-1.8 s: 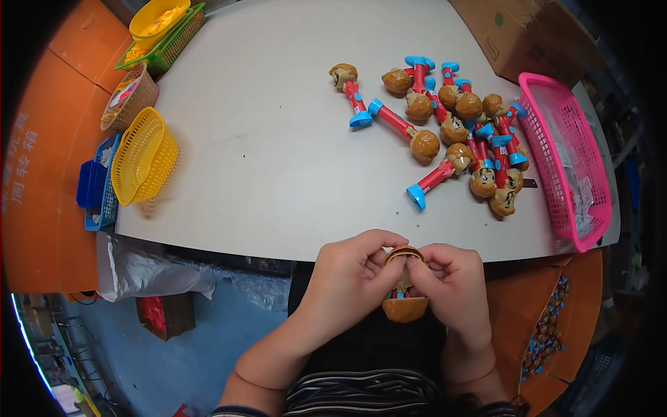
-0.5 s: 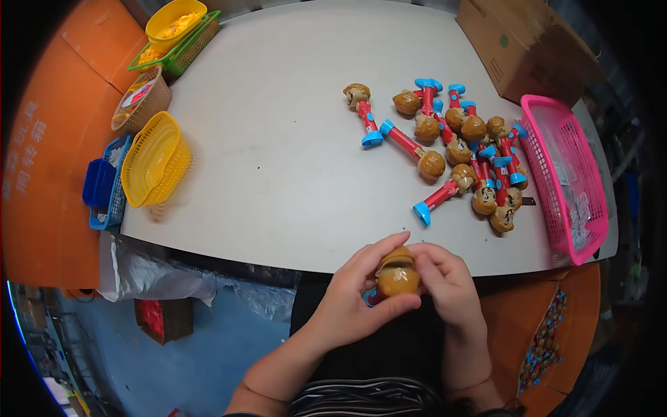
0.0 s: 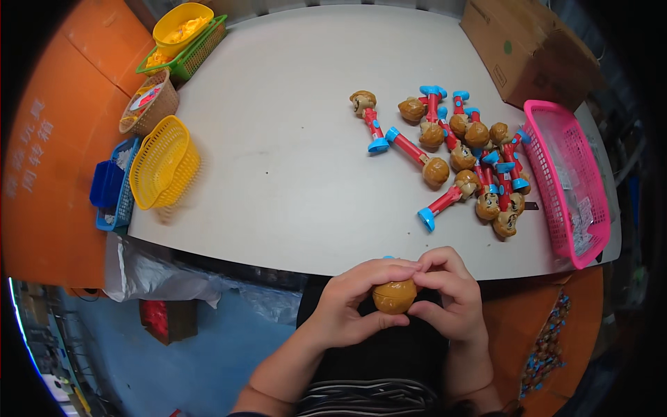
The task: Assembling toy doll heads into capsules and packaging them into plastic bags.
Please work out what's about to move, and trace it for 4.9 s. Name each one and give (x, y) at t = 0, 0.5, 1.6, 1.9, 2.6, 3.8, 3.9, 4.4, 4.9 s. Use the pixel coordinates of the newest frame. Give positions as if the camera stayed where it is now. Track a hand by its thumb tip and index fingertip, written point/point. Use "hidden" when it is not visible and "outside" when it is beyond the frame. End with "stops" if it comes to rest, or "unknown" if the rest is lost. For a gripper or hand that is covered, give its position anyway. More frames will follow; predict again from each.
toy doll with brown head, red body and blue base: (394, 292) (376, 278) (406, 286) (412, 285) (409, 286) (385, 304) (390, 308) (395, 315) (408, 300)
left hand: (404, 323)/(409, 267) (381, 321)/(377, 250) (427, 306)/(408, 249) (429, 314)/(406, 249) (394, 277)/(398, 245) (381, 281)/(388, 259) (385, 288)/(392, 265) (393, 305)/(404, 288) (392, 289)/(400, 254)
right hand: (406, 318)/(409, 274) (385, 312)/(396, 269) (397, 304)/(421, 264) (400, 302)/(426, 254) (404, 316)/(426, 280) (405, 294)/(407, 270) (401, 293)/(402, 272) (404, 307)/(411, 298) (402, 318)/(420, 275)

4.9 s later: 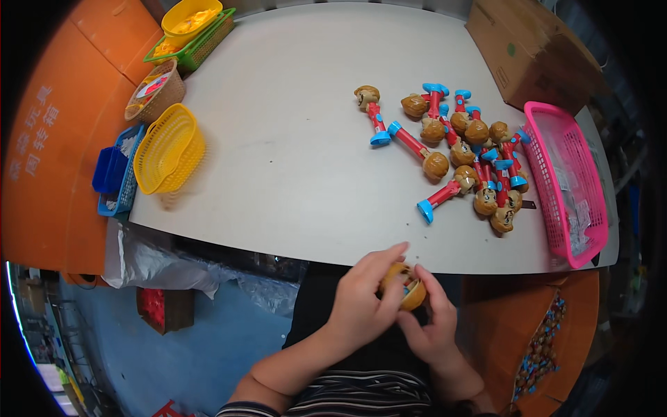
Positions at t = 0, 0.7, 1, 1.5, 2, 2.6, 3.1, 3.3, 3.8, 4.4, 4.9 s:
toy doll with brown head, red body and blue base: (406, 289) (424, 288) (423, 294) (429, 293) (431, 302) (405, 277) (396, 275) (391, 274) (364, 256) (364, 243) (370, 242)
toy doll with brown head, red body and blue base: (447, 193) (447, 193) (447, 193) (447, 193) (447, 193) (447, 193) (447, 193) (447, 193) (447, 194) (457, 232) (452, 205)
left hand: (392, 277)/(401, 242) (414, 305)/(420, 265) (412, 312)/(424, 274) (423, 313)/(433, 271) (422, 317)/(436, 273) (405, 297)/(405, 244) (374, 279)/(375, 237) (367, 271)/(376, 239) (343, 249)/(350, 225) (339, 234)/(348, 214) (342, 234)/(355, 214)
right hand: (400, 307)/(419, 265) (419, 314)/(435, 265) (418, 320)/(431, 272) (429, 319)/(437, 271) (425, 329)/(436, 276) (414, 295)/(426, 252) (404, 311)/(422, 261) (401, 307)/(409, 254) (438, 195)/(445, 216) (443, 240)/(458, 232) (447, 225)/(458, 221)

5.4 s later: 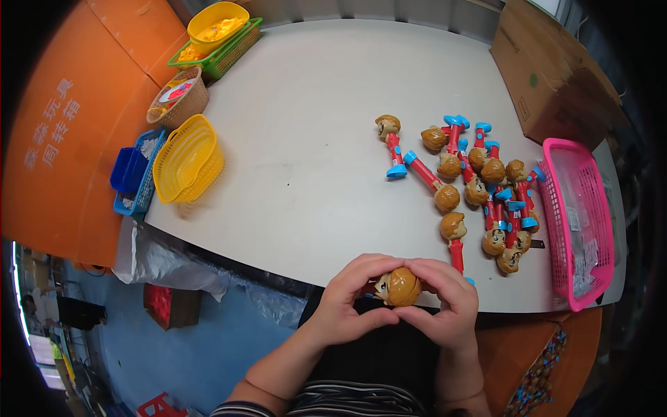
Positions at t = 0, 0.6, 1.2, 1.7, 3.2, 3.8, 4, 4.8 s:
toy doll with brown head, red body and blue base: (396, 288) (379, 280) (368, 281) (360, 287) (423, 316) (377, 313) (380, 306) (421, 302)
left hand: (395, 304)/(397, 262) (335, 269)/(345, 227) (315, 261)/(339, 231) (316, 262)/(341, 236) (406, 352)/(397, 322) (344, 291)/(348, 264) (353, 306)/(362, 268) (390, 309)/(399, 271)
right hand: (392, 312)/(409, 267) (394, 313)/(424, 301) (376, 319)/(410, 306) (355, 329)/(385, 318) (453, 316)/(459, 299) (365, 338)/(390, 314) (367, 329)/(392, 305) (425, 321)/(452, 286)

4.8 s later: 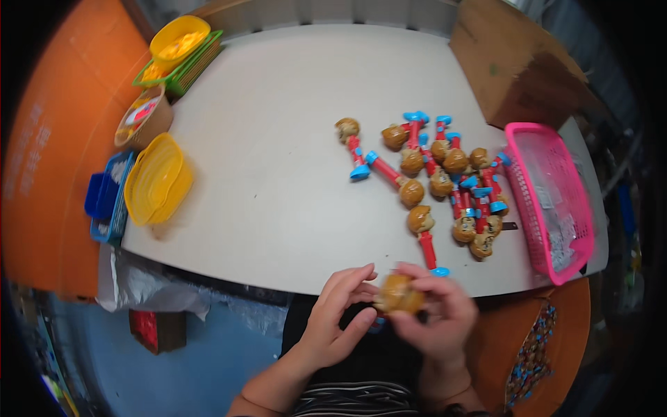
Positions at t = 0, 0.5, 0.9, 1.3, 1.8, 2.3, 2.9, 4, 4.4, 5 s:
toy doll with brown head, red body and blue base: (396, 297) (585, 216) (554, 179) (574, 176) (550, 187) (562, 195) (566, 194) (560, 198) stops
toy doll with brown head, red body and blue base: (425, 240) (425, 240) (425, 240) (425, 240) (421, 245) (405, 243) (407, 247) (389, 242) (374, 236) (376, 238)
single clear plastic bag: hidden hidden hidden hidden hidden hidden hidden hidden (539, 185) (380, 266)
left hand: (367, 308)/(371, 271) (380, 279)/(386, 257) (408, 267)/(412, 247) (425, 259)/(397, 223) (425, 248)/(392, 205) (410, 248)/(391, 213) (408, 253)/(388, 218) (396, 253)/(385, 218) (380, 246)/(365, 215) (348, 206)/(344, 199)
right hand: (403, 315)/(424, 279) (594, 196)/(598, 191) (562, 175)/(562, 156) (575, 172)/(573, 155) (546, 202)/(551, 175) (566, 202)/(565, 182) (569, 201)/(572, 189) (556, 219)/(561, 224) (535, 219)/(539, 223) (430, 232)/(424, 216)

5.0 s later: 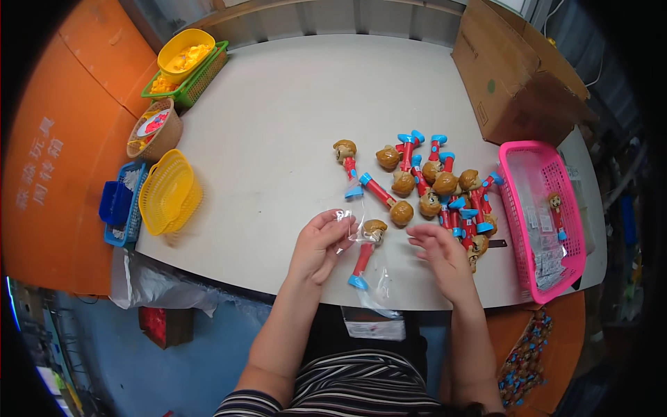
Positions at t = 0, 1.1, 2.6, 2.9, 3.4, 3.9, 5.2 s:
toy doll with brown head, red body and blue base: (367, 251) (385, 240) (563, 220) (545, 222) (549, 219) (574, 277) (557, 226)
single clear plastic bag: (370, 276) (314, 222) (373, 253) (403, 216) (454, 206) (484, 250) (495, 260)
left hand: (342, 222)/(340, 214) (295, 254)/(269, 245) (357, 264)/(351, 235) (398, 258)/(394, 224) (447, 256)/(445, 219) (474, 303)/(479, 271) (466, 295)/(471, 276)
right hand: (414, 249)/(410, 233) (361, 264)/(368, 267) (547, 235)/(555, 233) (536, 237)/(544, 234) (533, 232)/(543, 227) (560, 278)/(565, 285) (545, 244)/(552, 234)

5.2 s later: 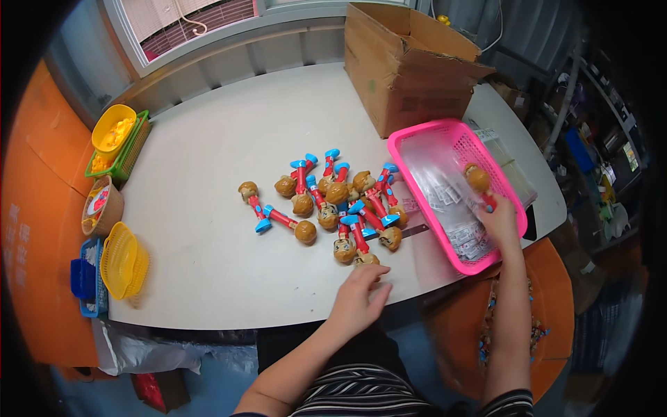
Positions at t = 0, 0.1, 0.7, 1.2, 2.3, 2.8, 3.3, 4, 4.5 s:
toy doll with brown head, red body and blue base: (483, 190) (488, 185) (474, 170) (486, 167) (497, 149) (240, 304) (207, 262) (194, 199) (218, 243)
single clear plastic bag: (427, 245) (463, 184) hidden hidden hidden hidden hidden hidden hidden
stack of clear plastic bags: (450, 205) (450, 205) (450, 205) (462, 201) (446, 146) (197, 289) (177, 266) (197, 261) (184, 269)
stack of yellow plastic baskets: (124, 261) (124, 261) (124, 261) (124, 261) (124, 261) (125, 262) (148, 238) (142, 247) (144, 248)
left hand: (393, 287)/(393, 268) (378, 279)/(377, 264) (330, 283)/(330, 270) (312, 281)/(311, 269) (168, 274)/(156, 264) (152, 278)/(141, 268) (169, 269)/(171, 264) (170, 269)/(163, 253) (215, 288)/(213, 283)
right hand: (475, 211)/(481, 199) (475, 204)/(484, 192) (467, 192)/(471, 186) (478, 186)/(480, 182) (477, 165)/(483, 161) (236, 281)/(235, 278) (211, 251)/(205, 243) (195, 224)/(205, 219) (218, 269)/(226, 266)

